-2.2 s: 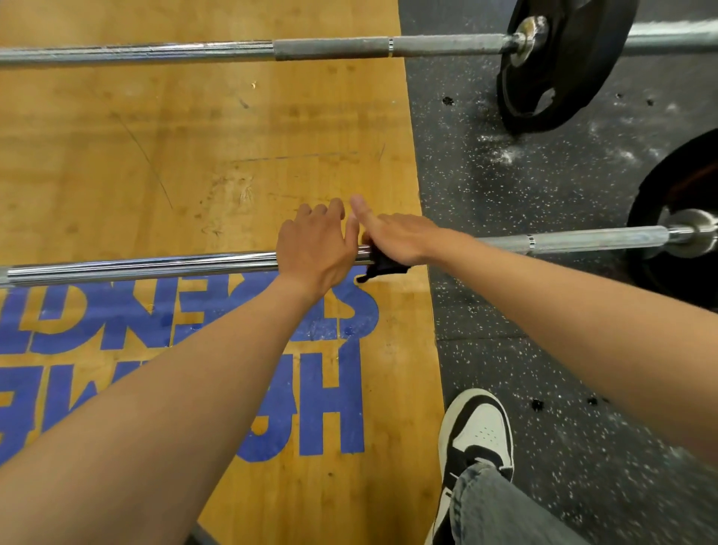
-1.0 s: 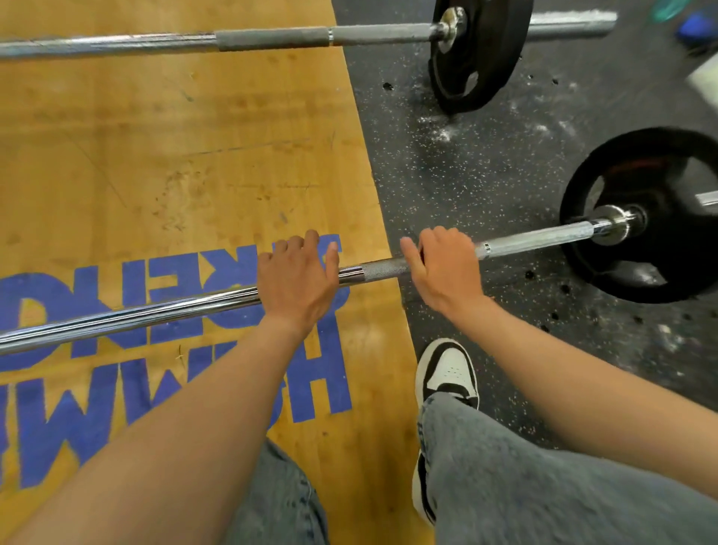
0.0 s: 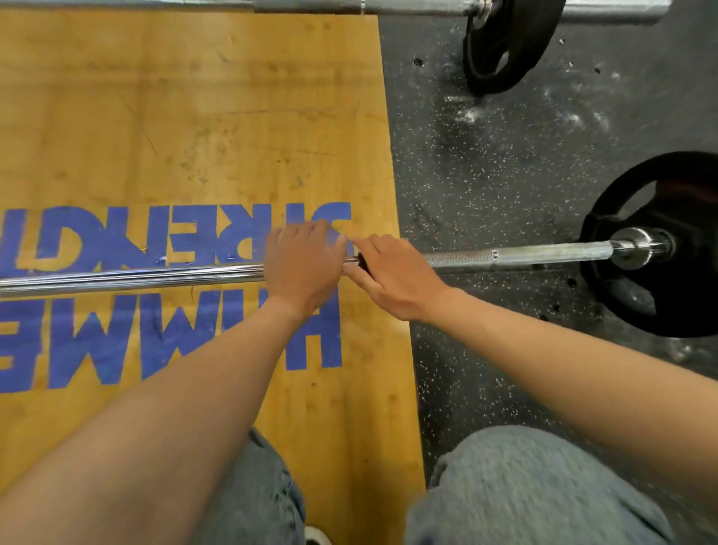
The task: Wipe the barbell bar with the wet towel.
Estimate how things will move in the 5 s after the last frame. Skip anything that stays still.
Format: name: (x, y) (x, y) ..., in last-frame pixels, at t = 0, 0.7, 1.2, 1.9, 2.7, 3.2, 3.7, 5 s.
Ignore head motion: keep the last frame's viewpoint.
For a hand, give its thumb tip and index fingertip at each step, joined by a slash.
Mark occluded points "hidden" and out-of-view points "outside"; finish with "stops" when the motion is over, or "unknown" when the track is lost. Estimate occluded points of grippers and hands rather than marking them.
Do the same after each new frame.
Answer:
steel barbell with black weight plate: (460, 261) (445, 263) (476, 261) (480, 272) (500, 310) (497, 294) (489, 263) (476, 187)
small black towel: (363, 261) (454, 273) (472, 274) (497, 275) (534, 278) (557, 281) hidden (526, 187)
left hand: (337, 237)/(321, 234) (358, 208)/(334, 212) (448, 214)/(424, 225) (460, 234)/(426, 250) (468, 279)/(438, 292) (470, 262)/(436, 267) (460, 227)/(427, 232) (441, 142)/(409, 148)
right hand: (346, 264)/(357, 254) (455, 233)/(466, 267) (517, 225)/(519, 267) (501, 243)/(511, 278) (544, 292)/(538, 310) (571, 275)/(567, 289) (608, 243)/(590, 260) (519, 184)/(522, 165)

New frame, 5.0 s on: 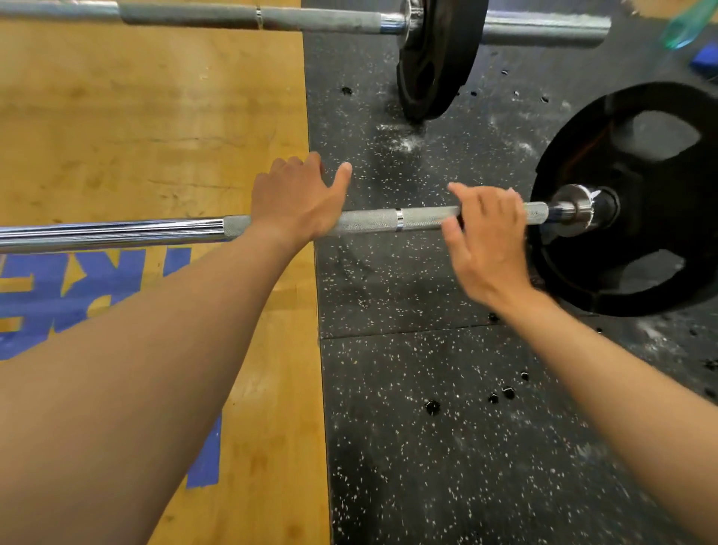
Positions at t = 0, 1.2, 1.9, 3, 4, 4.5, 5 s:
steel barbell with black weight plate: (399, 220) (380, 159) (404, 192) (449, 269) (485, 287) (496, 288) (534, 279)
small black towel: (462, 219) (409, 164) hidden (588, 256) (591, 253) (592, 278) (583, 271)
left hand: (346, 163)/(316, 174) (343, 105)/(311, 124) (358, 143)/(322, 159) (383, 233)/(338, 244) (578, 255)/(515, 240) (561, 256)/(515, 252) (556, 242)/(515, 247)
right hand: (450, 215)/(455, 191) (396, 161)/(403, 136) (508, 142)/(490, 178) (582, 246)/(603, 218) (591, 234)/(590, 246) (582, 278)/(596, 248) (578, 260)/(590, 247)

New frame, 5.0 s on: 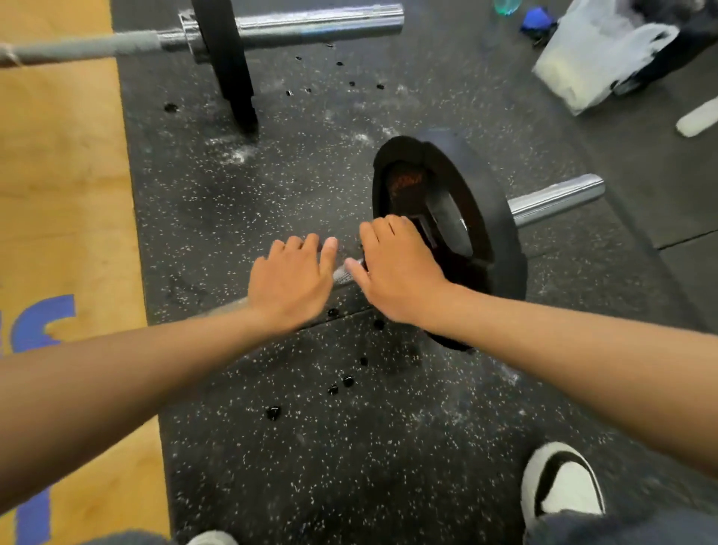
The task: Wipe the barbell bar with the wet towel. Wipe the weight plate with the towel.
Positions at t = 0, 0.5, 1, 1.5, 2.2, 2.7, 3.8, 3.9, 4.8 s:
steel barbell with black weight plate: (325, 279) (327, 262) (313, 239) (303, 194) (301, 191) (320, 230) (362, 302) (358, 298) (370, 230)
small black towel: (366, 263) (354, 245) (344, 229) (338, 204) (329, 169) (352, 225) (385, 291) (379, 285) (502, 111)
left hand: (328, 243)/(316, 249) (312, 242)/(292, 237) (293, 199)/(282, 205) (280, 154)/(262, 167) (281, 148)/(260, 161) (297, 194)/(279, 211) (335, 269)/(312, 252) (333, 264)/(309, 249) (372, 152)/(344, 144)
right hand: (350, 256)/(375, 238) (339, 261)/(343, 225) (316, 200)/(322, 195) (302, 147)/(330, 176) (316, 170)/(333, 162) (316, 170)/(338, 182) (340, 245)/(352, 238) (338, 245)/(365, 242) (533, 76)/(502, 89)

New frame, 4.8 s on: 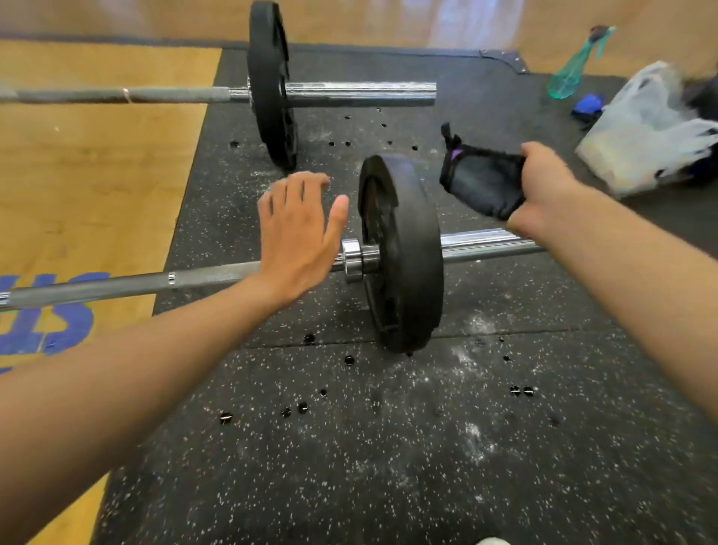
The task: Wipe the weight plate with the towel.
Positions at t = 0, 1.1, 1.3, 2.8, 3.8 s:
steel barbell with black weight plate: (331, 263) (355, 237) (336, 261) (352, 319) (351, 310)
small black towel: (485, 180) (460, 242) hidden hidden hidden
left hand: (337, 195)/(324, 187) (453, 184)/(435, 147) (446, 149)/(418, 134) (506, 220)/(461, 186) (502, 209)/(457, 185)
right hand: (514, 153)/(486, 161) (464, 231)/(473, 252) (420, 243)/(425, 259) (533, 256)/(552, 316) (556, 258)/(578, 302)

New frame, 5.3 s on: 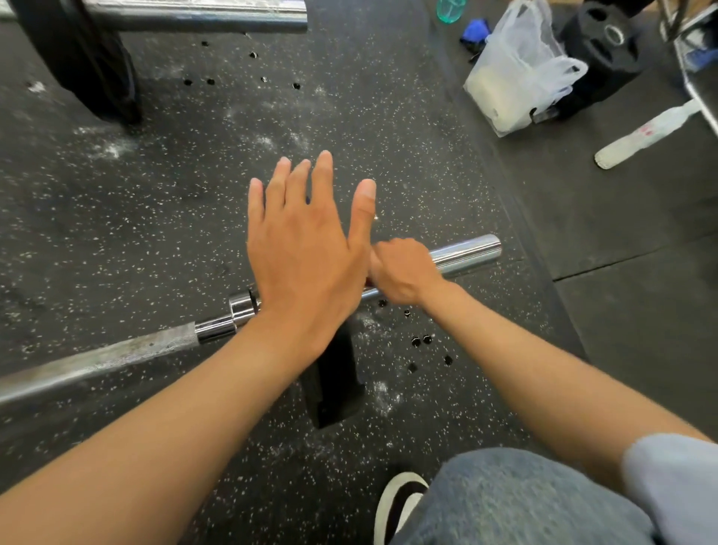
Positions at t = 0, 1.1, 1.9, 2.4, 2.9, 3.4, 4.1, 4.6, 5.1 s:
steel barbell with black weight plate: (208, 330) (188, 310) (203, 254) (199, 220) (194, 199) (186, 179) (175, 156) (172, 153) (164, 132)
small black towel: hidden hidden hidden (325, 160) (326, 140) hidden hidden hidden hidden
left hand: (364, 183)/(319, 152) (273, 127)/(263, 104) (182, 208)/(178, 209) (173, 179)/(174, 213) (169, 151)/(173, 190) (159, 126)/(166, 172) (153, 105)/(157, 147) (148, 101)/(155, 146) (138, 93)/(148, 130)
right hand: (359, 244)/(386, 272) (308, 239)/(330, 264) (317, 180)/(331, 211) (299, 178)/(293, 188) (300, 169)/(290, 152) (284, 118)/(291, 149) (249, 82)/(276, 129) (255, 84)/(273, 122) (277, 58)/(290, 96)

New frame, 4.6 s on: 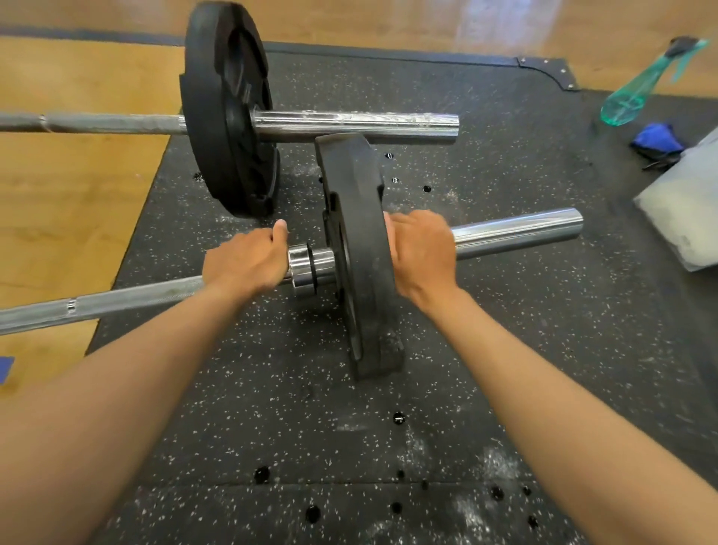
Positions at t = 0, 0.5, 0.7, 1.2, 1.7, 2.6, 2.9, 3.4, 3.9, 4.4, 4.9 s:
steel barbell with black weight plate: (287, 271) (285, 247) (284, 247) (286, 263) (292, 297) (304, 446) (308, 457) (305, 435) (302, 428) (298, 428) (303, 433)
small black towel: hidden hidden (381, 235) (402, 246) (426, 272) (449, 404) (554, 416) (527, 423) (503, 419) (506, 419) (620, 412)
left hand: (279, 217)/(274, 254) (273, 205)/(273, 236) (268, 208)/(267, 236) (278, 214)/(267, 249) (283, 241)/(269, 288) (292, 398)/(277, 426) (293, 410)/(278, 435) (291, 386)/(281, 407) (289, 382)/(282, 394) (287, 380)/(281, 396) (295, 388)/(284, 393)
right hand: (390, 211)/(400, 251) (420, 183)/(426, 224) (392, 207)/(396, 226) (410, 214)/(412, 243) (415, 224)/(422, 245) (410, 380)/(427, 417) (490, 398)/(530, 463) (493, 467)/(490, 441) (482, 458)/(460, 444) (502, 469)/(473, 438) (584, 476)/(563, 421)

